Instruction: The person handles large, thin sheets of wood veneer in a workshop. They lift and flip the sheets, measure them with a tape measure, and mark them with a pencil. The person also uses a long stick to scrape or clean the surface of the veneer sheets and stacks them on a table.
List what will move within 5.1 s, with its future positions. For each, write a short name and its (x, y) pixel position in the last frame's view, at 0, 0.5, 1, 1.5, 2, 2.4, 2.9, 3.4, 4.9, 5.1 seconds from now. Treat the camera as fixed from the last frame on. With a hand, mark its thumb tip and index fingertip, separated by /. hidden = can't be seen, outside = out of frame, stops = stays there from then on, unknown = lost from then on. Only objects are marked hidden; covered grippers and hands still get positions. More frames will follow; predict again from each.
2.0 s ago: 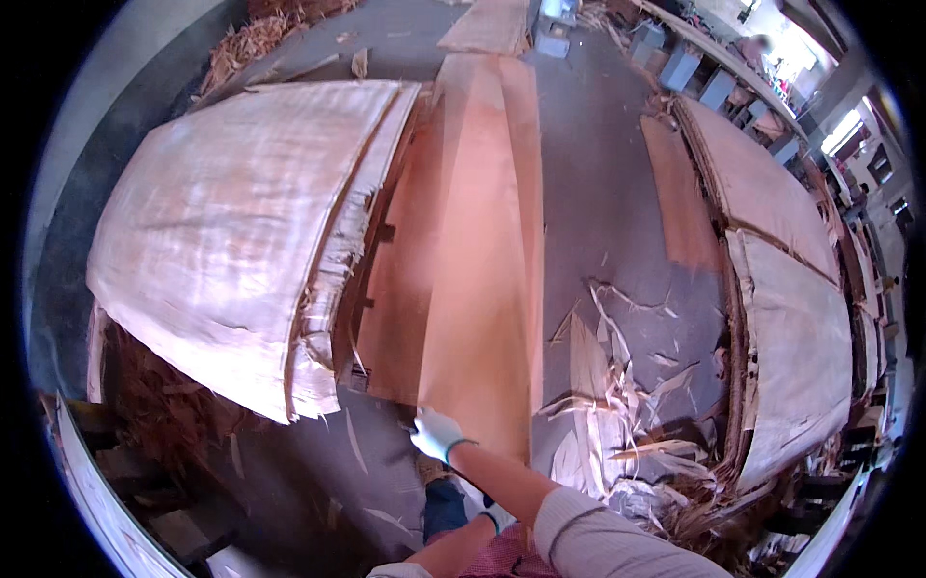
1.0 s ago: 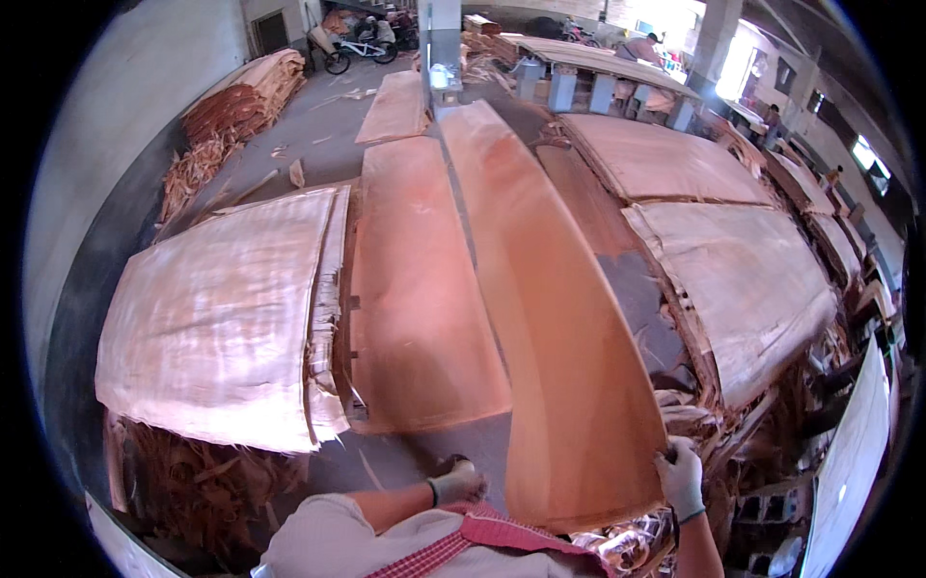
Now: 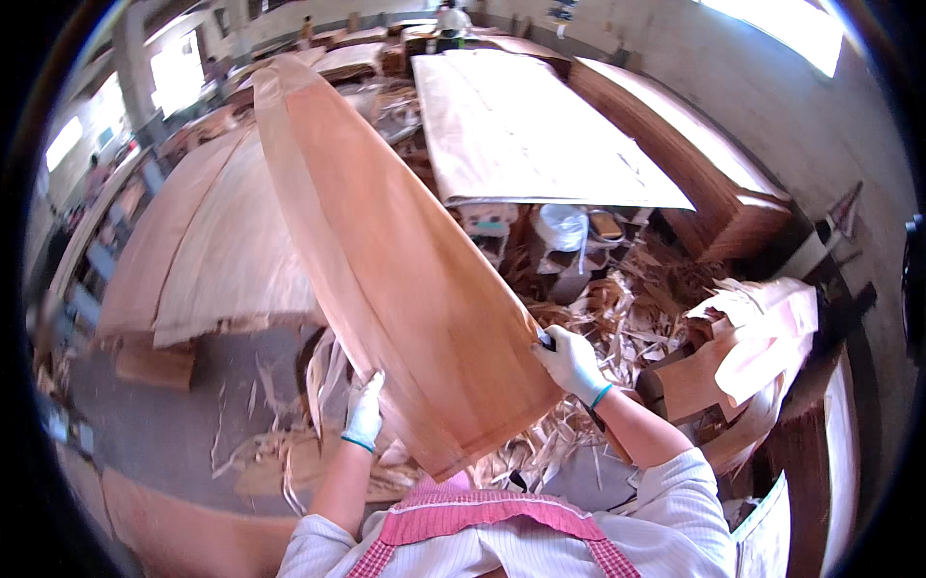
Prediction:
large reddish veneer sheet: (398, 267) (550, 180) (596, 152) (603, 137) (606, 142) (607, 146) (612, 149) (629, 133) (618, 146) (615, 158)
long thin stick: (593, 418) (665, 313) (672, 251) (674, 218) (662, 207) (662, 206) (668, 202) (672, 194) (536, 129) (528, 154)
small dark knife: (546, 340) (623, 254) (653, 210) (649, 195) (642, 193) (638, 194) (645, 186) (648, 168) (682, 210) (683, 208)
left hand: (382, 373)/(384, 365) (499, 253)/(500, 254) (569, 200)/(566, 203) (581, 183)/(578, 187) (596, 178)/(584, 175) (608, 201)/(599, 197) (607, 202)/(600, 200) (662, 181)/(655, 178) (578, 225)/(566, 227) (573, 227)/(561, 224)
right hand: (537, 348)/(550, 346) (616, 257)/(623, 260) (650, 212)/(655, 214) (647, 195)/(651, 198) (642, 194)/(646, 198) (636, 194)/(639, 199) (644, 187)/(645, 187) (648, 168)/(647, 169) (679, 212)/(679, 213) (679, 210)/(680, 212)

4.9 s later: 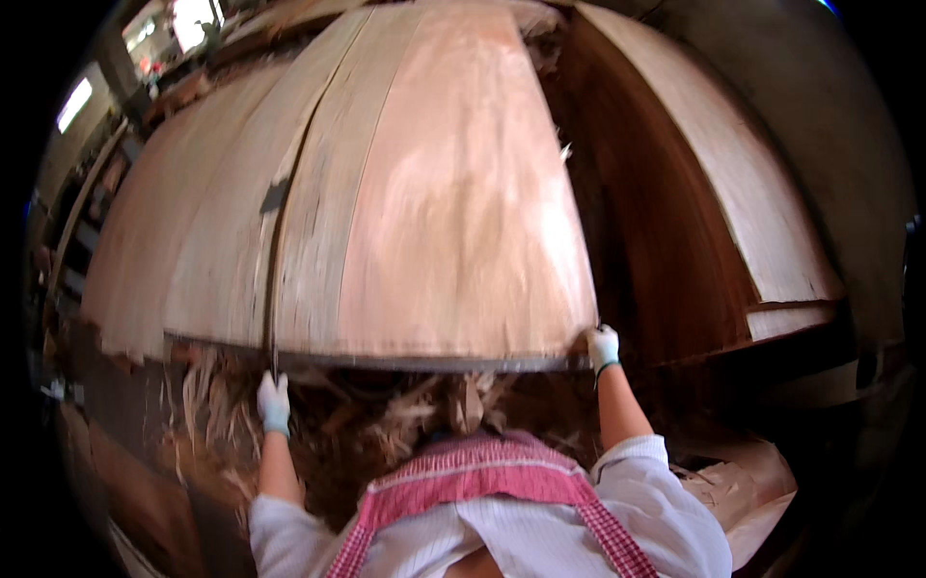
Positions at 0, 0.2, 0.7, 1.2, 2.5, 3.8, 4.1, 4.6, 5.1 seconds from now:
large reddish veneer sheet: (463, 181) (450, 206) (470, 203) (466, 198) (462, 230) stops
long thin stick: (294, 171) (270, 225) (302, 178) stops
small dark knife: (599, 327) (600, 327) (607, 330) hidden (589, 154) (349, 303) (333, 345) (389, 170) (424, 101)
left hand: (284, 377)/(274, 373) (275, 380)/(260, 373) (376, 337)/(364, 322) (403, 316)/(391, 299) (511, 268)/(488, 260) (356, 345)/(347, 364) (351, 343)/(342, 362) (392, 200)/(372, 199) (418, 123)/(404, 121)
right hand: (589, 331)/(589, 330) (588, 329)/(590, 333) (594, 334)/(596, 337) (623, 387)/(620, 394) (594, 158)/(596, 165) (354, 291)/(351, 288) (340, 329)/(338, 330) (395, 157)/(394, 156) (428, 101)/(425, 104)

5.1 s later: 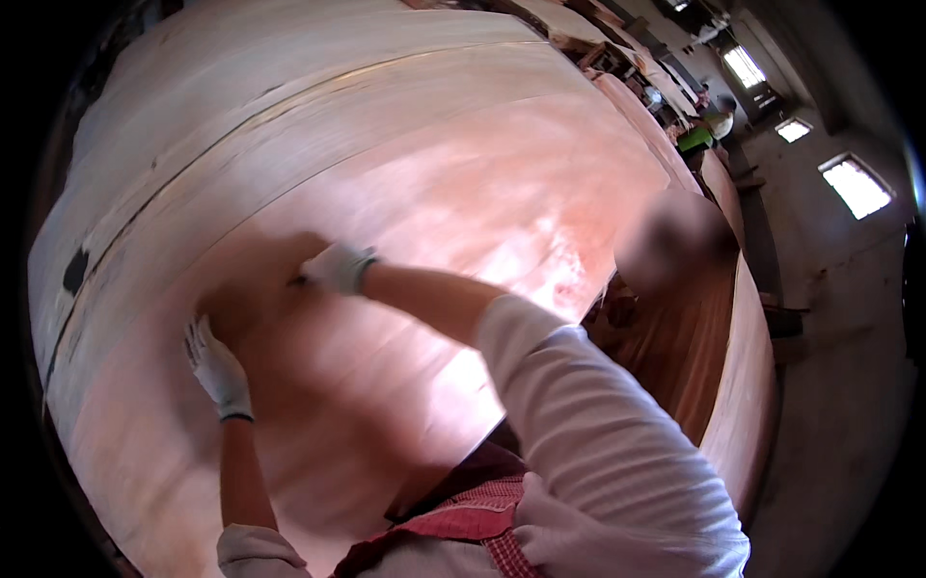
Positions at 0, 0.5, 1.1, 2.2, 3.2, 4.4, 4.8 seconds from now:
large reddish veneer sheet: (369, 311) (369, 311) (369, 311) (369, 311) (553, 192) (562, 191) (566, 186)
small dark knife: (298, 280) (472, 195) (580, 195) hidden (661, 152) (641, 217) (646, 212)
left hand: (211, 343)/(198, 321) (319, 263)/(307, 246) (554, 193)/(547, 177) (543, 201)/(532, 188) (552, 194)/(542, 179) stops
right hand: (299, 288)/(300, 284) (481, 196)/(479, 195) (594, 198)/(592, 197) (637, 195)/(634, 198) (660, 157)/(659, 164) (636, 219)/(635, 219) (639, 216)/(639, 216)

